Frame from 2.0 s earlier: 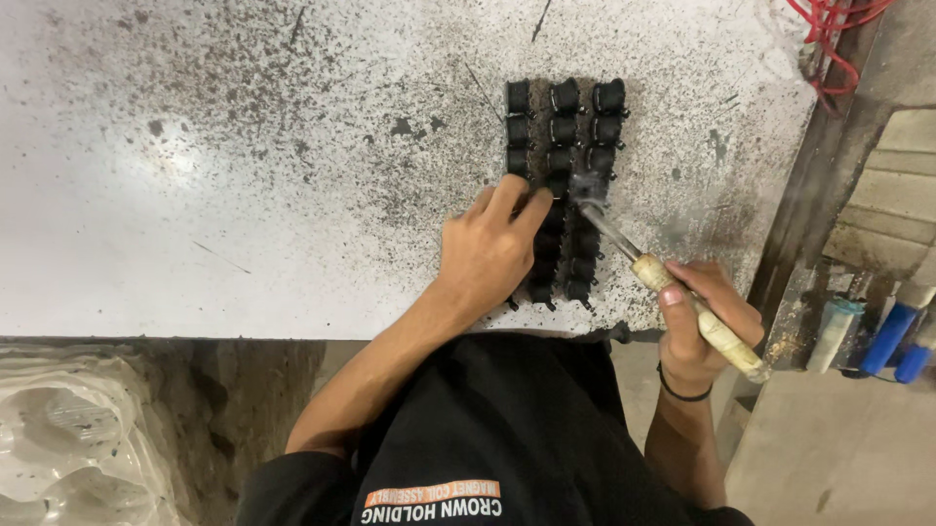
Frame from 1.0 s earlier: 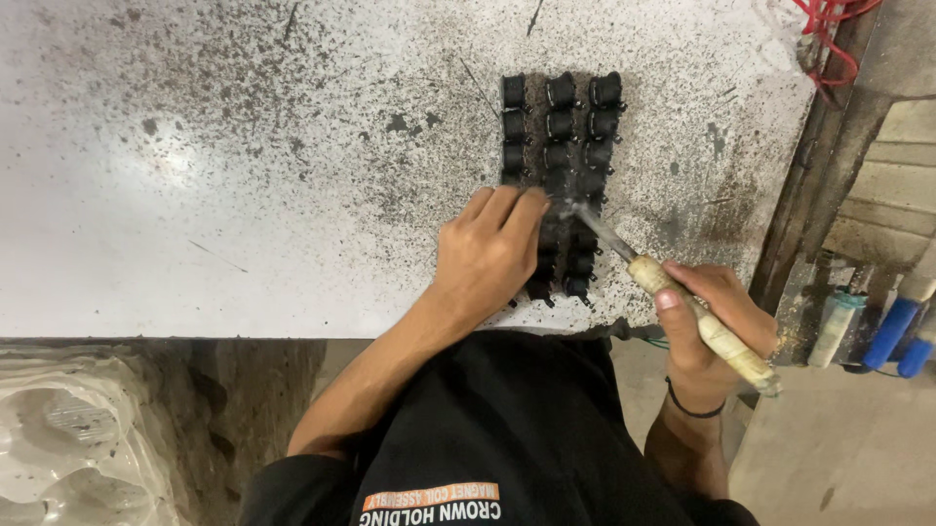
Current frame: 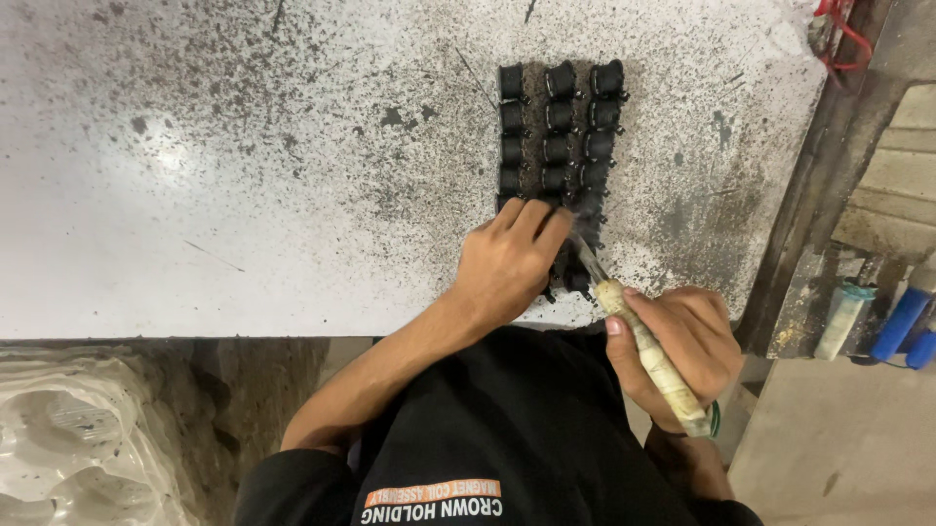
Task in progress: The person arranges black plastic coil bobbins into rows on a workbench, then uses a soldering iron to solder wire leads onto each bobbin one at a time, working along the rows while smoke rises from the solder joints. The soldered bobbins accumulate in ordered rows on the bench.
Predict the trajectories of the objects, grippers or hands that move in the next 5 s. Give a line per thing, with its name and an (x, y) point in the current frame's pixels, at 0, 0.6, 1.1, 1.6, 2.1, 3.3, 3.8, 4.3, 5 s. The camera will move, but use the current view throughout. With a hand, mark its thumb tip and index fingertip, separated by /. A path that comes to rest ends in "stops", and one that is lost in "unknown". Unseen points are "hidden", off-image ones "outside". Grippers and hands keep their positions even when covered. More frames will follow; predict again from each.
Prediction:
soldering iron with cream taped handle: (632, 327) (649, 343) (635, 346) (661, 347) (643, 368) (639, 395) (632, 391) (632, 388) (609, 389)
thin piece of solder wire: (570, 221) (548, 245) (559, 253) (538, 247) (549, 278) (541, 299) (549, 293) (559, 291) (498, 290)
left hand: (539, 246)/(563, 212) (516, 267)/(538, 237) (529, 281)/(548, 251) (511, 268)/(529, 242) (520, 297)/(540, 273) (516, 314)/(532, 300) (522, 321)/(540, 298) (528, 317)/(549, 290) (475, 309)/(489, 293)
right hand: (617, 315)/(635, 295) (646, 342)/(656, 320) (619, 334)/(636, 317) (656, 344)/(665, 323) (631, 360)/(643, 339) (633, 390)/(643, 369) (623, 387)/(636, 368) (623, 379)/(636, 363) (605, 392)/(614, 366)

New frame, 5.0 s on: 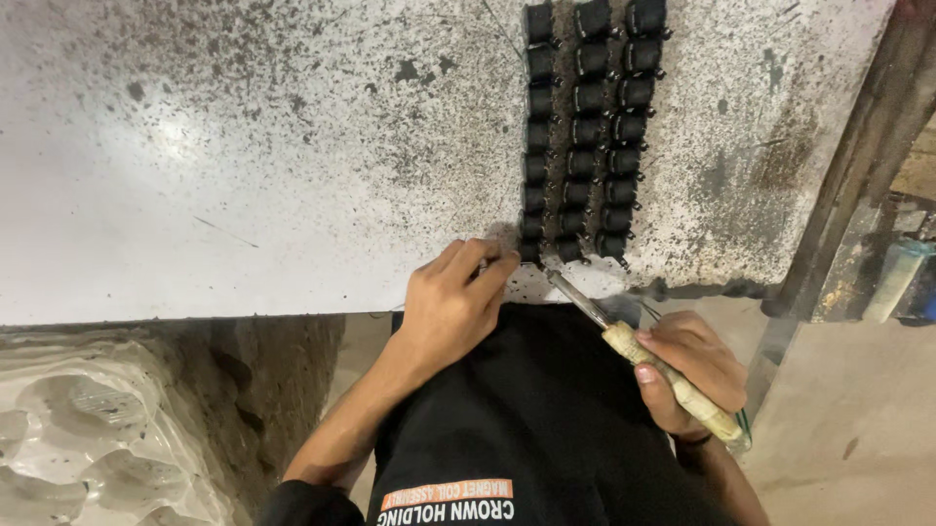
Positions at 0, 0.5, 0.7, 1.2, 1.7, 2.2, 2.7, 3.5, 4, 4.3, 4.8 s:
soldering iron with cream taped handle: (643, 358) (633, 364) (627, 365) (685, 328) (664, 333) (650, 331) (631, 343) (646, 307) (638, 310) (626, 314) (676, 269)
thin piece of solder wire: (522, 259) (540, 267) (545, 266) (525, 276) (540, 253) (543, 244) (548, 239) (545, 218) (544, 217) (549, 209) (540, 212)
left hand: (498, 280)/(513, 261) (512, 292)/(531, 268) (518, 294)/(536, 267) (492, 285)/(508, 266) (511, 282)/(531, 246) (513, 271)/(532, 239) (527, 271)/(542, 242) (515, 243)/(534, 215) (523, 242)/(534, 216) (527, 239)/(541, 212) (486, 228)/(514, 209)
right hand: (640, 361)/(648, 334) (624, 360)/(636, 340) (613, 360)/(625, 339) (690, 332)/(685, 311) (664, 334)/(671, 306) (646, 334)/(649, 312) (620, 336)/(632, 315) (644, 308)/(651, 286) (628, 302)/(639, 284) (616, 309)/(629, 291) (686, 279)/(686, 250)

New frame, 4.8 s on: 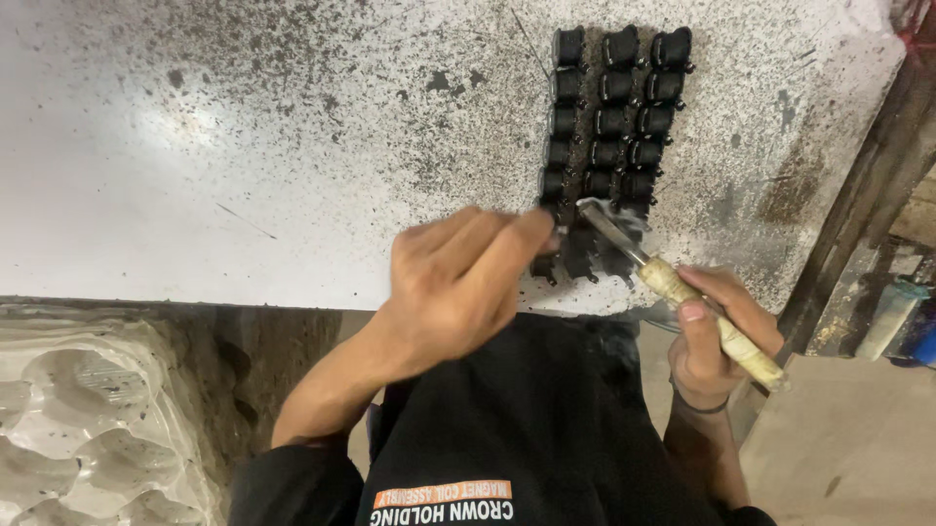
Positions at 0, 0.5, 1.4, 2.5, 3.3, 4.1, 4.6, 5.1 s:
soldering iron with cream taped handle: (682, 294) (664, 297) (649, 298) (653, 273) (682, 265) (687, 232) (670, 233) (717, 200)
thin piece of solder wire: (559, 228) (564, 202) (536, 201) (576, 172) (603, 129) (578, 141) (587, 134) (601, 36)
left hand: (505, 239)/(535, 223) (527, 223)/(547, 201) (495, 222)/(519, 205) (553, 192)/(563, 172) (533, 158)/(554, 126) (550, 170)/(561, 145) (560, 166)/(566, 150) (528, 92)/(567, 53)
right hand: (691, 303)/(691, 276) (664, 297)/(672, 270) (645, 291)/(658, 279) (647, 278)/(663, 255) (686, 267)/(694, 245) (693, 238)/(707, 215) (663, 235)/(681, 210) (740, 207)/(775, 195)

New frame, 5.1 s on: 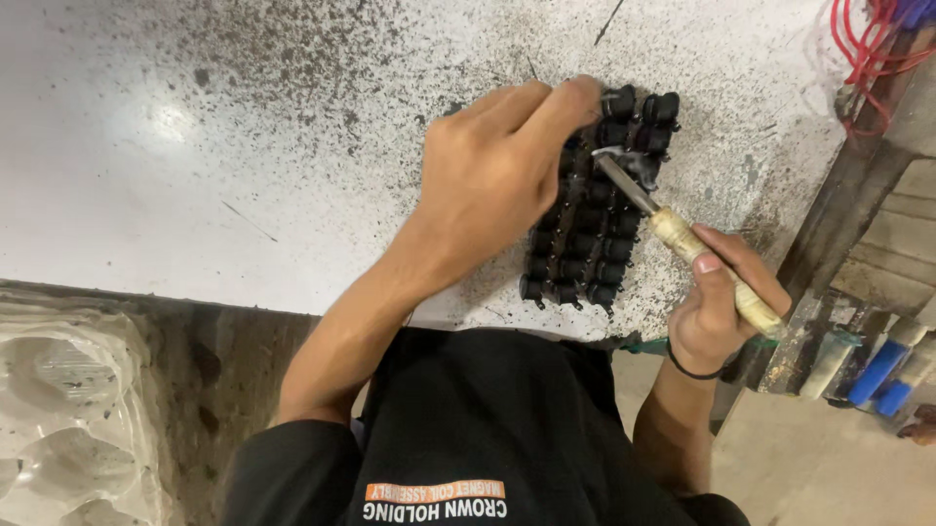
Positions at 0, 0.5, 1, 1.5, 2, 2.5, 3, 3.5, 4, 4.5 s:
soldering iron with cream taped handle: (690, 245) (677, 234) (666, 232) (697, 214) (692, 204) (679, 200) (685, 203) (721, 246) (835, 438) (865, 350)
thin piece of solder wire: (610, 96) (585, 149) (592, 145) (639, 67) (596, 118) (606, 114) (597, 112) (563, 96) (634, 353) (628, 376)
left hand: (540, 134)/(580, 106) (552, 167)/(566, 151) (565, 168)/(571, 152) (565, 98)/(603, 67) (564, 133)/(577, 117) (574, 131)/(587, 116) (582, 117)/(580, 107) (554, 97)/(560, 85) (625, 332)/(639, 334) (625, 368)/(623, 372)
right hand: (709, 254)/(739, 246) (692, 246)/(701, 229) (671, 235)/(683, 216) (718, 228)/(755, 213) (713, 222)/(738, 204) (695, 207)/(701, 194) (701, 212)/(707, 193) (730, 266)/(751, 244) (830, 456)/(816, 430) (838, 386)/(819, 357)

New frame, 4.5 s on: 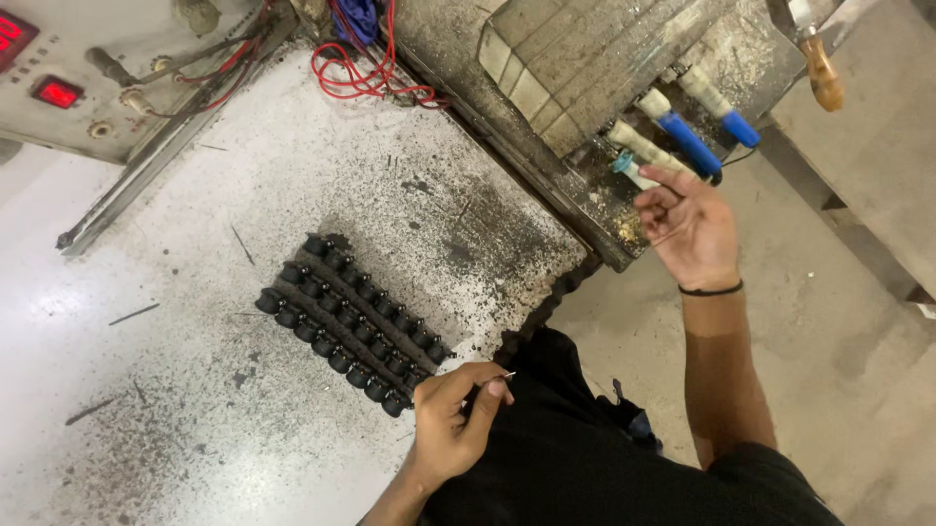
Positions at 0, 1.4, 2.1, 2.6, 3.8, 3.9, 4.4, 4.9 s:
soldering iron with blue handle: (671, 123) (541, 302) (414, 244) (405, 250) (395, 257) (396, 255) (397, 250) (420, 243)
thin piece of solder wire: (507, 376) (552, 333) (206, 479) (280, 291) stops
left hand: (496, 376)/(504, 376) (543, 343)/(549, 331) outside (279, 314)/(275, 300) (280, 303)/(278, 291) (280, 303)/(279, 291) (278, 305)/(277, 292) (279, 316)/(272, 300)
right hand: (688, 173)/(658, 169) (552, 322)/(565, 297) (428, 240)/(402, 226) (402, 260)/(387, 243) (393, 263)/(377, 250) (393, 261)/(377, 248) (397, 254)/(380, 241) (427, 231)/(410, 228)

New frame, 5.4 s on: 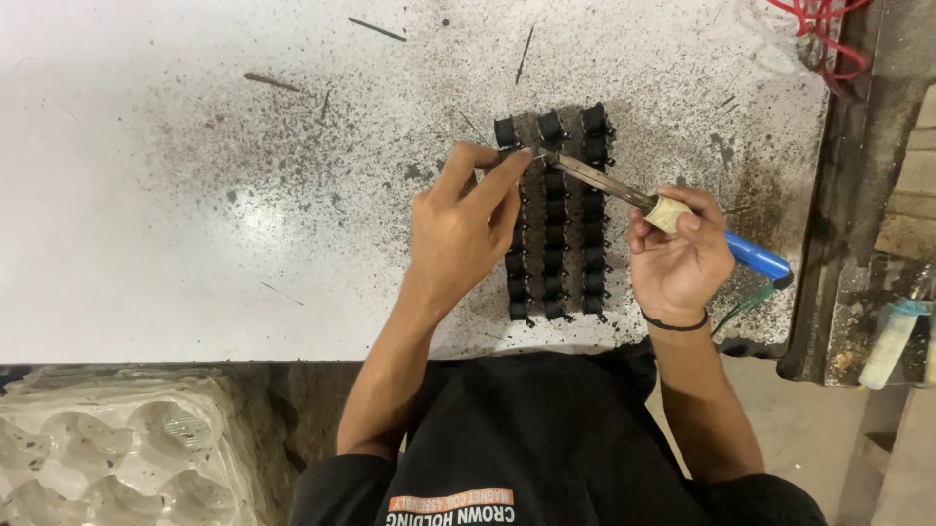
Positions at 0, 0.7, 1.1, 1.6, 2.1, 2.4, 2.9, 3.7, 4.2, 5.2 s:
soldering iron with cream taped handle: outside outside outside outside outside outside outside outside outside (806, 342)
soldering iron with blue handle: (682, 222) (684, 231) (689, 241) (728, 263) outside outside outside (915, 443) outside outside
thin piece of solder wire: (535, 158) (537, 158) (545, 165) (570, 202) (633, 403) (628, 377) (596, 320) (613, 345) (631, 385) (687, 368)
left hand: (511, 178)/(526, 152) (510, 183)/(528, 154) (523, 191)/(537, 166) (536, 221)/(556, 203) (609, 397)/(631, 393) (611, 372)/(621, 371) (585, 316)/(597, 318) (601, 340)/(607, 339) (617, 379)/(620, 380) (668, 362)/(677, 367)
right hand: (694, 217)/(672, 194) (695, 232)/(677, 204) (695, 245)/(683, 214) (740, 268)/(723, 236) outside outside outside outside/(929, 409) (891, 302)/outside (793, 357)/(821, 346)

